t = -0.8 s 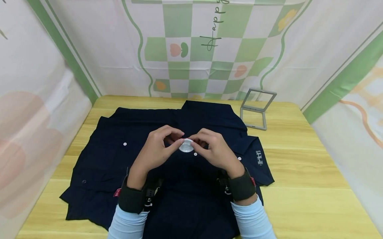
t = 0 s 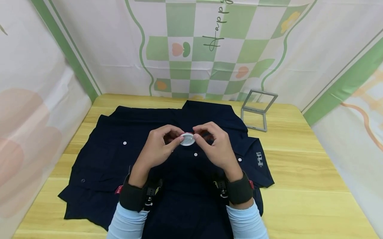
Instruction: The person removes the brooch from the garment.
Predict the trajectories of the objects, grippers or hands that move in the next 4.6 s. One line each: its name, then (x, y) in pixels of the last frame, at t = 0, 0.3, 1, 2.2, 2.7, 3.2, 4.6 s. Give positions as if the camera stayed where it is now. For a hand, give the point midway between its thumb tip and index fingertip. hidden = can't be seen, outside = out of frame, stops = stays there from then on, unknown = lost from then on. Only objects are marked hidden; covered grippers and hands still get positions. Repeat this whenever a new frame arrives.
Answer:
left hand: (190, 138) (192, 137) (190, 135) (182, 132) (187, 133) stops

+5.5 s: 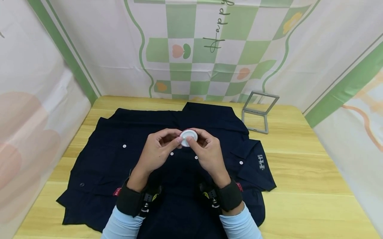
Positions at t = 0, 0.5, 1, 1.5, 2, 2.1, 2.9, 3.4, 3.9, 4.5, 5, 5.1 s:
round red brooch with yellow star and white back: (189, 138) (189, 137) (189, 137) (189, 137) (189, 137) (189, 137) (188, 146) (184, 156) (182, 156) (186, 152) (190, 151) (190, 151)
left hand: (188, 138) (188, 137) (188, 137) (189, 137) (188, 137) (188, 137) (187, 145) (185, 157) (184, 160) (189, 155) (192, 155) (193, 156)
right hand: (194, 135) (193, 134) (193, 133) (194, 133) (193, 134) (193, 134) (192, 142) (189, 155) (199, 154) (205, 151) (206, 149) (207, 148)

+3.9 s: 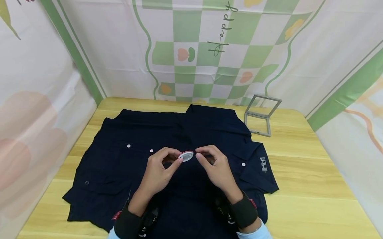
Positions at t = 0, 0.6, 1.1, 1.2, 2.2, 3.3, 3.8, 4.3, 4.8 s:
round red brooch with yellow star and white back: (186, 156) (190, 152) (194, 151) (194, 151) (194, 153) (190, 152) (190, 145) (192, 146) (197, 144)
left hand: (188, 159) (193, 155) (196, 155) (196, 156) (197, 157) (191, 154) (190, 148) (193, 148) (195, 149)
right hand: (202, 154) (208, 151) (209, 149) (210, 148) (207, 149) (202, 149) (205, 143) (204, 144) (210, 142)

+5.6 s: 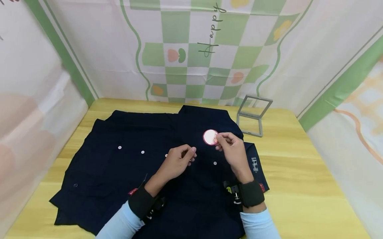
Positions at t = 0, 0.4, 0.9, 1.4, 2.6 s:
round red brooch with yellow star and white back: (211, 137) (231, 127) (249, 121) (254, 119) (250, 127)
left hand: (202, 154) (220, 157) (227, 161) (232, 165) (236, 168)
right hand: (224, 136) (243, 126) (261, 120) (266, 118) (263, 126)

